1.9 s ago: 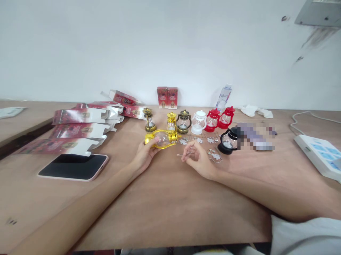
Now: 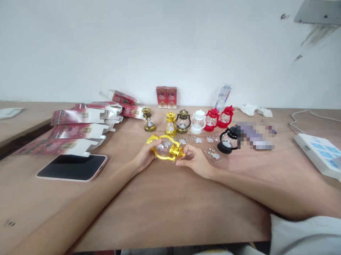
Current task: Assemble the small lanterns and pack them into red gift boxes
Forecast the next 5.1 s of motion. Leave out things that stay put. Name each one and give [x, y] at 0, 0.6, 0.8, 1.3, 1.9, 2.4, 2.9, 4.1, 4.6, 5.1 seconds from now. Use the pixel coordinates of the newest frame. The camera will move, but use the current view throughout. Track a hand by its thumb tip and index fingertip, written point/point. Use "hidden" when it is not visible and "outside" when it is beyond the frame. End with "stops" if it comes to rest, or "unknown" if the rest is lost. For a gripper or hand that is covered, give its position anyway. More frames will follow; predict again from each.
gold mini lantern: [165, 148] [165, 148] [166, 150] [167, 152] [165, 152] [163, 148] [166, 143] [185, 157] [190, 153] [185, 162]
thin wire lantern handle: [183, 157] [183, 157] [182, 159] [183, 161] [182, 161] [182, 158] [188, 144] hidden hidden hidden
red gift box: [55, 147] [55, 147] [55, 147] [55, 147] [55, 147] [55, 147] [55, 147] [55, 147] [57, 147] [110, 123]
left hand: [162, 141]/[165, 141] [161, 141]/[164, 142] [163, 143]/[166, 143] [164, 146]/[167, 145] [163, 145]/[167, 145] [159, 139]/[164, 141] [162, 140]/[164, 139] [142, 160]/[151, 144] [63, 141]/[80, 138] [127, 140]/[109, 113]
right hand: [174, 164]/[185, 157] [178, 160]/[184, 158] [184, 154]/[186, 163] [185, 151]/[185, 164] [184, 150]/[186, 164] [183, 147]/[185, 159] [191, 131]/[196, 143] [180, 162]/[179, 144] [184, 152]/[186, 136] [185, 150]/[178, 135]

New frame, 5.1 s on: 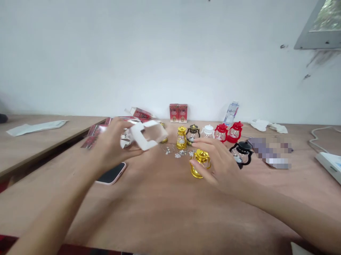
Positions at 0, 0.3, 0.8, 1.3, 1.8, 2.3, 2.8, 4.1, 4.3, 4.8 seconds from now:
red gift box: [140, 135] [169, 143] [169, 146] [172, 149] [166, 156] [163, 164] [166, 164] [159, 154] [158, 162] [169, 169]
left hand: [149, 149]/[138, 127] [170, 156]/[161, 140] [168, 159]/[165, 146] [168, 160]/[170, 148] [169, 162]/[166, 147] [171, 172]/[170, 166] [176, 174]/[171, 155] [157, 146]/[146, 126] [163, 150]/[154, 129] [169, 158]/[163, 144]
right hand: [195, 160]/[190, 147] [180, 153]/[178, 154] [189, 155]/[176, 144] [190, 149]/[178, 142] [180, 155]/[175, 150] [173, 167]/[174, 161] [180, 165]/[180, 160] [171, 185]/[160, 176] [179, 181]/[168, 168] [202, 166]/[193, 163]

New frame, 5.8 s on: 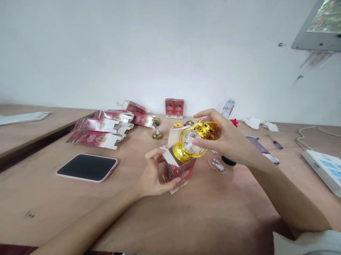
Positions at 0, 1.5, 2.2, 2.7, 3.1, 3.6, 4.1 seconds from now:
gold mini lantern: [193, 141] hidden [184, 168] hidden hidden hidden hidden
red gift box: [178, 169] [181, 167] [181, 173] [181, 170] [181, 170] [199, 85] [185, 109]
left hand: [179, 178]/[168, 153] [178, 179]/[177, 148] [175, 183]/[180, 155] [176, 177]/[166, 148] [179, 191]/[182, 158] [182, 191]/[187, 166] [182, 193]/[187, 167]
right hand: [192, 141]/[194, 120] [183, 158]/[181, 161] [183, 159]/[172, 131] [181, 159]/[166, 150] [184, 173]/[170, 150] [203, 92]/[202, 76] [183, 104]/[185, 101]

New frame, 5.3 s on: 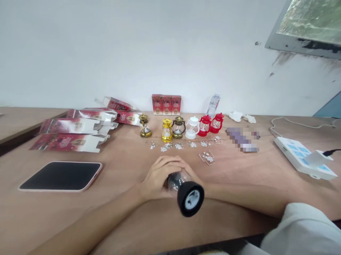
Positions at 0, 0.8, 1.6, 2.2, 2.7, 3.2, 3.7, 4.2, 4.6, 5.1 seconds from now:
black mini lantern: [184, 190] [176, 157] [174, 157] stops
silver button battery: hidden [201, 156] [188, 153] [176, 160] hidden hidden hidden hidden hidden hidden
left hand: [182, 186]/[184, 169] [176, 165]/[166, 152] [173, 163]/[167, 148] [176, 168]/[171, 152] [176, 167]/[171, 152] stops
right hand: [173, 166]/[165, 164] [204, 156]/[201, 158] [190, 154]/[191, 156] [180, 157]/[178, 160] [182, 155]/[179, 156] [213, 150]/[211, 153] [213, 154]/[212, 157] [212, 150]/[207, 155] [210, 150]/[206, 156] [211, 151]/[210, 156]

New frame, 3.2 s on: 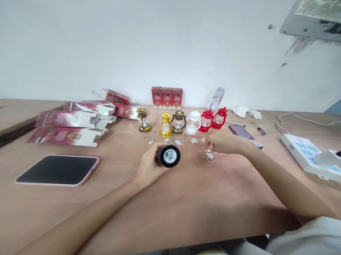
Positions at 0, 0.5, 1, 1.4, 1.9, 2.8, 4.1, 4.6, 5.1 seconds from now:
silver button battery: hidden hidden hidden hidden hidden hidden [190, 157] [189, 157] [178, 151]
right hand: [215, 146]/[212, 149] [214, 151]/[212, 153] [212, 147]/[207, 151] [210, 147]/[207, 152] [212, 148]/[211, 153] [209, 150]/[204, 153] [194, 156]/[189, 159] [193, 156]/[190, 159] [182, 152]/[182, 156]

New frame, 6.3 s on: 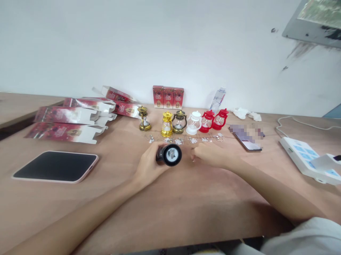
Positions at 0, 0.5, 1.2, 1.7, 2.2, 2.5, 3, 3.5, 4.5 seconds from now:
silver button battery: [192, 159] [192, 158] [190, 159] [177, 152] [176, 155] [176, 160] hidden hidden hidden
small white battery cover: hidden hidden hidden hidden hidden hidden hidden [211, 157] [184, 144]
right hand: [198, 158]/[196, 163] [197, 160]/[199, 165] [195, 160]/[196, 163] [182, 152]/[183, 157] [176, 154]/[182, 153] [174, 161]/[178, 152] [175, 159]/[178, 152] [215, 157]/[212, 158] [187, 147]/[189, 142]

